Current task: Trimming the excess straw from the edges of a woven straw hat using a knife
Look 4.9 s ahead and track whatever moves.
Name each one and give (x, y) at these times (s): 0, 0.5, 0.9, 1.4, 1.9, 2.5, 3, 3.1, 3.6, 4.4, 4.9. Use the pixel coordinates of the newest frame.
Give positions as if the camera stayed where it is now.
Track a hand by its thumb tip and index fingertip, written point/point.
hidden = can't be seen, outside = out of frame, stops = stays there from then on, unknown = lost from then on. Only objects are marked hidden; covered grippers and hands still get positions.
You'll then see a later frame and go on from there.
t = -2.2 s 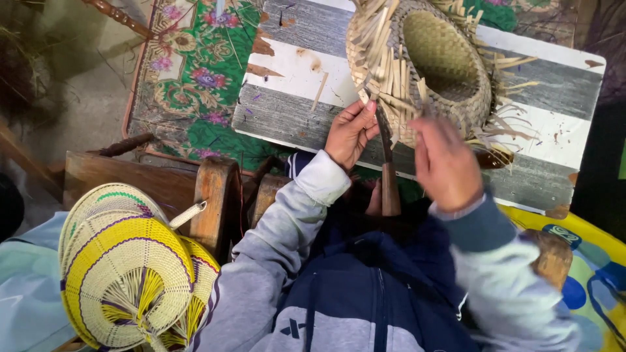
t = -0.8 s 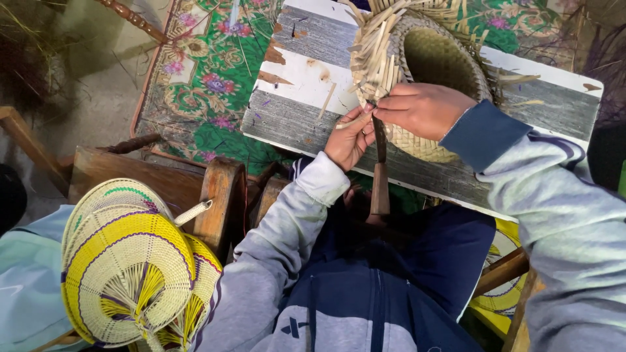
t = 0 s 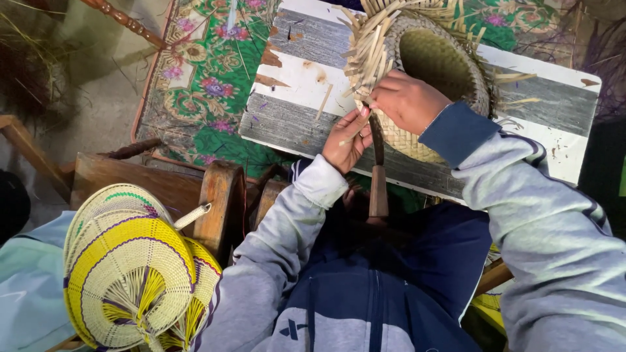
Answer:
woven straw hat: (423, 74) (424, 75) (424, 75) (426, 74) (424, 76) (431, 83) (433, 87) stops
wooden-handled knife: (379, 163) (378, 163) (378, 161) (377, 159) (375, 157) (393, 160) (418, 164) (419, 163) (426, 157) (421, 159) (413, 162)
left hand: (365, 112)/(367, 112) (364, 112)/(367, 112) (366, 110)/(367, 107) (365, 110)/(366, 107) (363, 110)/(365, 108) (374, 119)/(376, 120) (386, 124)/(389, 121) (394, 125)/(395, 121) (396, 124)/(396, 120) (394, 123)/(393, 120) (381, 123)/(385, 119)
right hand: (370, 105)/(374, 102) (370, 98)/(375, 97) (372, 91)/(382, 95) (376, 88)/(382, 94) (418, 42)/(424, 48) (379, 190)/(408, 150) (425, 190)/(424, 163) (424, 190)/(422, 161) (431, 185)/(427, 158) (421, 183)/(422, 151) (411, 178)/(414, 147)

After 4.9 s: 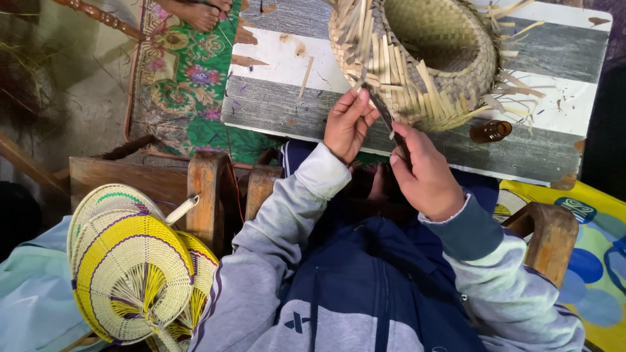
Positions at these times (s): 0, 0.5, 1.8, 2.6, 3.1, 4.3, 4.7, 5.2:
woven straw hat: (415, 51) (413, 53) (401, 80) (402, 81) stops
wooden-handled knife: (396, 135) (389, 137) (368, 178) (367, 180) (369, 180) (370, 176) (366, 174) (364, 173)
left hand: (363, 95)/(367, 91) (357, 92)/(362, 93) (343, 132)/(349, 126) (341, 130)/(348, 128) (340, 136)/(346, 128) (346, 135)/(355, 129) stops
right hand: (395, 152)/(395, 118) (378, 158)/(385, 122) (359, 138)/(358, 138) (345, 120)/(340, 120) (357, 101)/(351, 98) (371, 205)/(375, 172) (367, 205)/(367, 172) (366, 201)/(366, 169)

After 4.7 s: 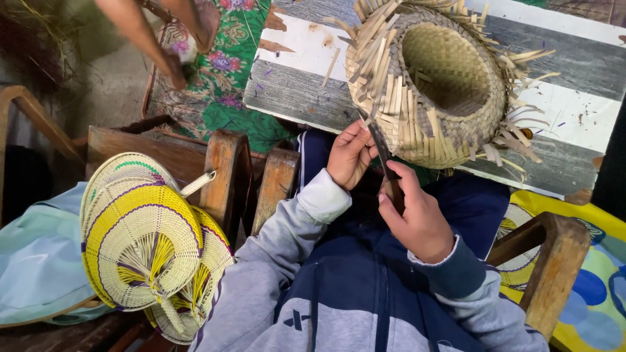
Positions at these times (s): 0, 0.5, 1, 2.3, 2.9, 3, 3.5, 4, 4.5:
right hand: (384, 194)/(388, 161) (384, 190)/(387, 158) (388, 188)/(390, 157) (400, 148)/(386, 138) (387, 120)/(379, 122) (381, 120)/(380, 121) (374, 108)/(366, 108) (429, 45)/(427, 47) (396, 165)/(418, 152)

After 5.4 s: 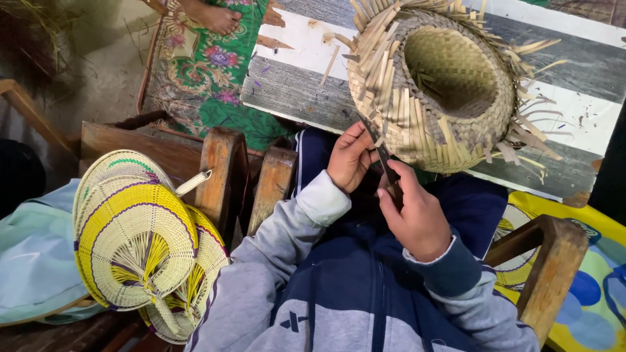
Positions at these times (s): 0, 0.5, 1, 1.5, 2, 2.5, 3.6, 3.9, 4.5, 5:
right hand: (385, 188)/(391, 162) (385, 186)/(393, 159) (386, 183)/(391, 158) (385, 183)/(391, 157) (381, 182)/(387, 157) (381, 183)/(387, 158) (396, 136)/(395, 130) (380, 133)/(380, 127) (377, 119)/(376, 125) (373, 111)/(375, 120)

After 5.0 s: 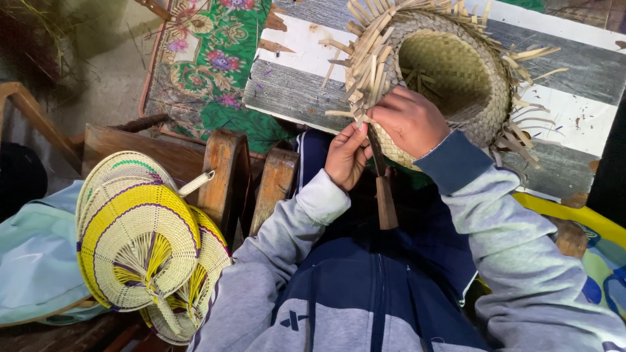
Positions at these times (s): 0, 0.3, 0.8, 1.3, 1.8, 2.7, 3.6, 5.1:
wooden-handled knife: (381, 173) (382, 173) (379, 173) (383, 172) (387, 166) (383, 157) (382, 158) (380, 162)
short straw strip: (347, 114) (348, 111) (482, 34) hidden hidden hidden hidden hidden
right hand: (374, 112)/(375, 121) (373, 107)/(367, 110) (471, 47)/(467, 49) (373, 194)/(398, 165) (383, 183)/(390, 157) (382, 178)/(386, 154) stops

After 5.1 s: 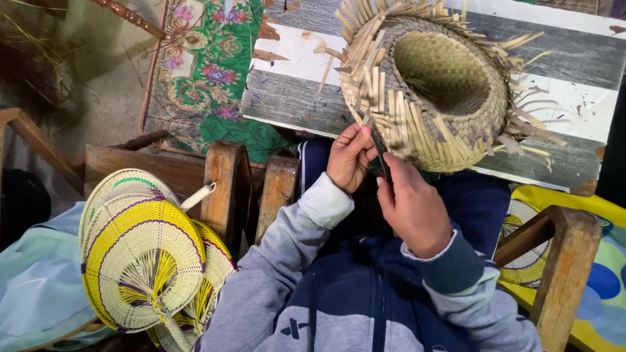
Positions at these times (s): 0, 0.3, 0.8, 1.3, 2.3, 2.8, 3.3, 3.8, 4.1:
left hand: (364, 129)/(370, 131) (365, 128)/(371, 129) (366, 128)/(372, 128) (369, 129)/(374, 130) (372, 130)/(380, 129) (374, 129)/(383, 117) (373, 131)/(381, 119) (373, 129)/(381, 122) (370, 129)/(378, 125)
right hand: (382, 178)/(386, 155) (403, 157)/(385, 144) (389, 125)/(383, 126) (371, 116)/(357, 117) (386, 188)/(394, 153) (390, 192)/(393, 156) (391, 188)/(395, 154) stops

